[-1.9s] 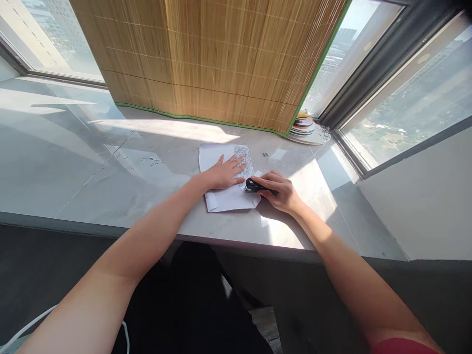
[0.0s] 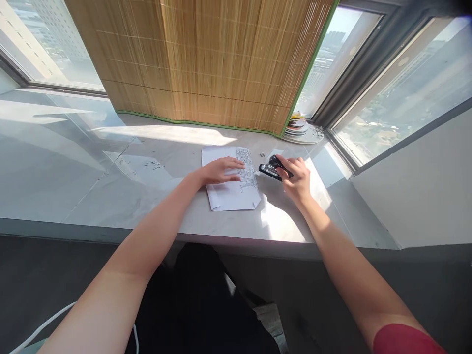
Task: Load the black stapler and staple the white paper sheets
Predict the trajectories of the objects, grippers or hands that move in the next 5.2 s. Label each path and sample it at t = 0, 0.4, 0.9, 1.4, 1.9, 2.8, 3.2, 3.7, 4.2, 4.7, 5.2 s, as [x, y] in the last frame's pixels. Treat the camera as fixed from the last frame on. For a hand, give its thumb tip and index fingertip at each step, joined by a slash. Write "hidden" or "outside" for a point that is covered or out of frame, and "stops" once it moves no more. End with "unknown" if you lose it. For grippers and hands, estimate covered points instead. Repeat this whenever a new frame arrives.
black stapler: [275, 167] [227, 164] [266, 181] [260, 182] [190, 181] [235, 184] [234, 185] [225, 174] [224, 177] [233, 171] [232, 170]
white paper sheets: [229, 180] [228, 181] [265, 196] [256, 194] [190, 196] [233, 197] [235, 197] [239, 195] [229, 202] [231, 199] [231, 199]
left hand: [241, 177]/[244, 171] [202, 142]/[198, 155] [201, 142]/[197, 154] [188, 136]/[189, 152] [140, 154]/[139, 163] [215, 156]/[212, 167] [215, 160]/[214, 162] [216, 162]/[221, 161] [215, 162]/[221, 166] [208, 159]/[218, 161] [209, 160]/[218, 161]
right hand: [280, 167]/[274, 156] [226, 160]/[222, 152] [271, 177]/[268, 167] [251, 161]/[255, 153] [185, 158]/[189, 148] [234, 159]/[234, 149] [219, 184]/[226, 177] [225, 170]/[222, 176] [223, 174]/[220, 180] [245, 159]/[241, 161] [245, 164]/[235, 164]

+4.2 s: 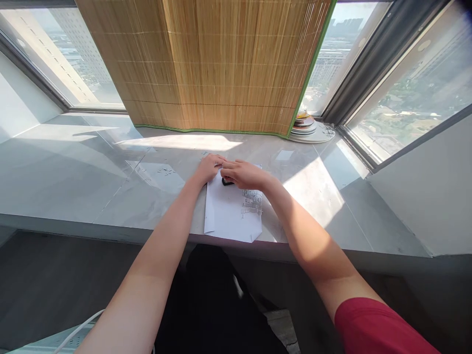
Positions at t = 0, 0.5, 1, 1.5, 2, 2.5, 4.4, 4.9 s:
black stapler: [230, 180] [238, 174] [238, 173] [239, 170] [237, 171] [231, 158] [242, 175] [242, 175]
left hand: [220, 166]/[226, 170] [215, 163]/[224, 165] [216, 164]/[224, 165] [206, 152]/[211, 150] [192, 137]/[214, 139] [196, 141]/[223, 148] [195, 140]/[204, 145] [202, 161]/[205, 157]
right hand: [228, 177]/[225, 183] [249, 162]/[245, 164] [249, 167]/[240, 167] [250, 165]/[243, 164] [238, 176]/[233, 166] [234, 162]/[225, 160] [270, 155]/[266, 154] [270, 158]/[268, 157]

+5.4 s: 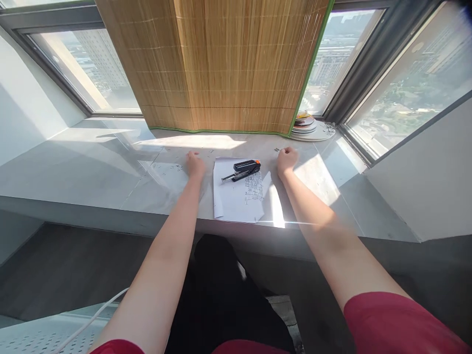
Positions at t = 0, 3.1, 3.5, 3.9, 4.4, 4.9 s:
right hand: [283, 152]/[278, 152] [250, 314]/[256, 297] [265, 174]/[275, 182] [275, 153]/[270, 150] [273, 158]/[266, 161] [273, 159]/[266, 162]

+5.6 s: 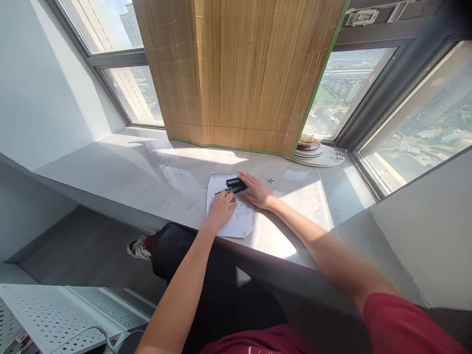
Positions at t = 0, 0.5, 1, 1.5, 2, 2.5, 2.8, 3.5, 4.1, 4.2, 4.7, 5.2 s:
black stapler: [237, 185] [270, 186] [268, 204] [269, 194] [251, 199] stops
left hand: [234, 202]/[236, 202] [239, 212]/[236, 201] [242, 206]/[244, 198] [246, 213]/[248, 207] [208, 168]/[212, 171] [211, 170]/[217, 169] [212, 171]/[216, 168] [238, 200]/[239, 199] [236, 195]/[236, 197] [234, 193]/[233, 194] [239, 197]/[237, 192] [240, 199]/[241, 198]
right hand: [243, 189]/[237, 176] [274, 186]/[268, 180] [264, 205]/[260, 197] [265, 191]/[266, 184] [250, 199]/[247, 189] [249, 200]/[244, 192] [251, 204]/[246, 191] [251, 203]/[249, 195] stops

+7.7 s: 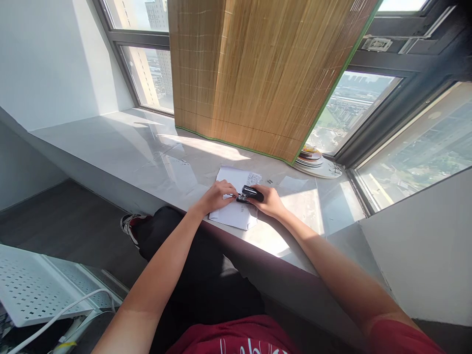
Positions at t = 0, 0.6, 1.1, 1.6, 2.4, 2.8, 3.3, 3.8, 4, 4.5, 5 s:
black stapler: [251, 195] [251, 194] [250, 195] [250, 195] [250, 195] [251, 199] [253, 197] [262, 201] [265, 202] [262, 204] [256, 200]
left hand: [234, 197]/[238, 200] [232, 198]/[235, 200] [234, 195]/[237, 197] [233, 195]/[236, 195] [228, 195]/[231, 195] [235, 199]/[238, 194] [240, 195]/[240, 191] [239, 203]/[241, 191] [248, 213]/[249, 200] [247, 211]/[250, 201] [255, 216]/[248, 192]

